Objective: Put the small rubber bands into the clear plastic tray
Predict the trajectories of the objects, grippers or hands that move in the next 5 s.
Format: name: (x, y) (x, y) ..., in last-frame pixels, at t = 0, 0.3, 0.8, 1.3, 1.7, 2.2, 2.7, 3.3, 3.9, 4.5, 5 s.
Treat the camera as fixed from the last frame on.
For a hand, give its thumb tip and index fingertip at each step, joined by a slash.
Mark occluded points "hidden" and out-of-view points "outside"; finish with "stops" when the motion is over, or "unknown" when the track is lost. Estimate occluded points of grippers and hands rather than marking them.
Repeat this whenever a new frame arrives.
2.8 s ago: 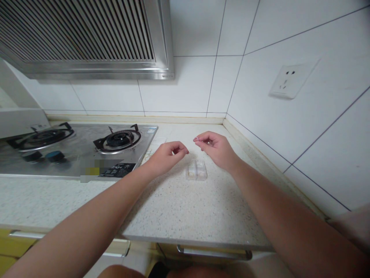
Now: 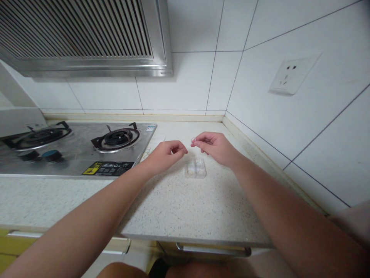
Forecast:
small dark red rubber band: (193, 141) (192, 151) (193, 161) (194, 160) (193, 161) (193, 161) (193, 161) (193, 160) (195, 153) (197, 146) (197, 146)
left hand: (184, 151)/(187, 155) (184, 151)/(186, 155) (185, 152)/(186, 155) (184, 153)/(186, 157) (184, 154)/(186, 157) (184, 154)/(185, 157) (184, 154)/(185, 157) (184, 154)/(185, 157) (188, 157)/(188, 160) (192, 159)/(190, 158) (189, 161)/(188, 161)
right hand: (194, 143)/(192, 144) (194, 154)/(194, 153) (196, 162)/(194, 164) (197, 161)/(196, 162) (197, 160)/(195, 162) (196, 161)/(196, 163) (197, 161)/(196, 163) (196, 160)/(196, 162) (198, 153)/(198, 155) (200, 146)/(200, 148) (199, 146)/(199, 149)

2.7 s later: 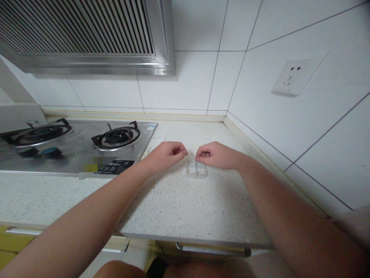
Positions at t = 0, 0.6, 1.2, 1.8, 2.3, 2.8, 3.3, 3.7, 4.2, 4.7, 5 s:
small dark red rubber band: (194, 161) (194, 160) (196, 153) (198, 145) (197, 145) (196, 147) (197, 148) stops
small yellow rubber band: hidden hidden (190, 157) (193, 160) hidden hidden hidden hidden (190, 170) stops
left hand: (185, 153)/(186, 156) (185, 154)/(186, 157) (189, 156)/(189, 159) (192, 159)/(191, 158) (189, 161)/(189, 161) (189, 160)/(188, 160) (187, 159)/(186, 159) (187, 159)/(187, 161) (189, 153)/(189, 155) (175, 143)/(174, 145) (153, 148)/(153, 148)
right hand: (198, 161)/(197, 162) (197, 160)/(197, 161) (199, 152)/(199, 155) (201, 146)/(202, 148) (200, 146)/(200, 148) (199, 147)/(199, 149) stops

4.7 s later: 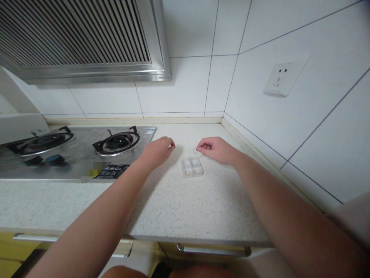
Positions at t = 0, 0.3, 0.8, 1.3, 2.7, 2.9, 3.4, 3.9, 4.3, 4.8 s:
small dark red rubber band: (195, 151) (195, 152) (192, 149) (187, 161) (188, 164) stops
small green rubber band: hidden hidden hidden hidden hidden hidden hidden (153, 154) (165, 147) (185, 149)
left hand: (174, 146)/(172, 148) (153, 151)/(153, 152) (173, 156)/(173, 157) (175, 159)/(175, 161) (166, 149)/(164, 152) (159, 142)/(158, 145) (149, 154)/(149, 153) (151, 154)/(151, 154) (166, 147)/(165, 148) (185, 150)/(183, 151)
right hand: (198, 150)/(198, 152) (198, 151)/(197, 153) (194, 148)/(194, 150) (189, 159)/(189, 159) (201, 157)/(199, 157) (200, 157)/(199, 157) (200, 157)/(200, 158) (200, 157)/(199, 158) (198, 154)/(196, 155) (189, 151)/(189, 154)

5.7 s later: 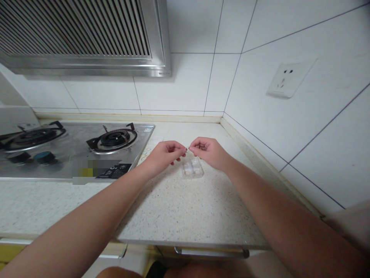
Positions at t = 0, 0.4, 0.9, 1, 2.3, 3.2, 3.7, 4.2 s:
left hand: (187, 150)/(186, 153) (188, 153)/(185, 155) (187, 161)/(187, 156) (186, 163)/(187, 157) (184, 147)/(183, 153) (184, 148)/(183, 154) stops

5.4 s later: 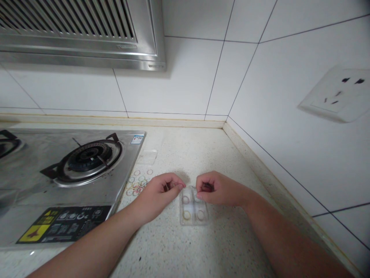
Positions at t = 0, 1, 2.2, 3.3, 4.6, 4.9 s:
small green rubber band: (197, 195) (202, 175) (199, 177) (199, 176) (196, 177) (189, 180)
small green rubber band: hidden hidden hidden (144, 179) (171, 178) (182, 182)
left hand: (184, 186)/(184, 189) (183, 195)/(187, 198) (145, 168)/(147, 168) (142, 180)/(139, 181) (168, 179)/(167, 178) (178, 183)/(178, 183)
right hand: (198, 197)/(203, 197) (202, 169)/(205, 179) (201, 169)/(203, 178) (200, 171)/(203, 181) (196, 173)/(198, 180) (190, 180)/(191, 182)

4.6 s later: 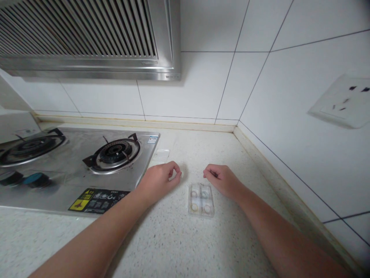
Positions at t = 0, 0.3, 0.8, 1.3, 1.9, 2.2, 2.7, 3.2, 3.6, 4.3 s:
small green rubber band: (204, 176) (198, 177) (194, 180) (194, 180) (194, 181) (195, 180) (203, 191) (204, 194) stops
small green rubber band: (182, 174) (192, 178) (193, 180) (193, 181) (193, 181) (194, 181) (203, 191) (204, 194) stops
left hand: (179, 174)/(178, 173) (188, 178)/(188, 178) (190, 183)/(190, 184) (189, 185)/(190, 187) (190, 185)/(190, 187) (188, 186)/(191, 185) (188, 187)/(191, 188) (188, 187)/(190, 190) (188, 187)/(190, 189) (178, 182)/(179, 182)
right hand: (205, 172)/(206, 179) (199, 177)/(199, 180) (196, 183)/(198, 182) (197, 181)/(194, 181) (197, 181)/(194, 182) (198, 180)/(196, 181) (205, 188)/(203, 191) (206, 185)/(205, 194) (208, 178)/(206, 187) (206, 172)/(209, 184)

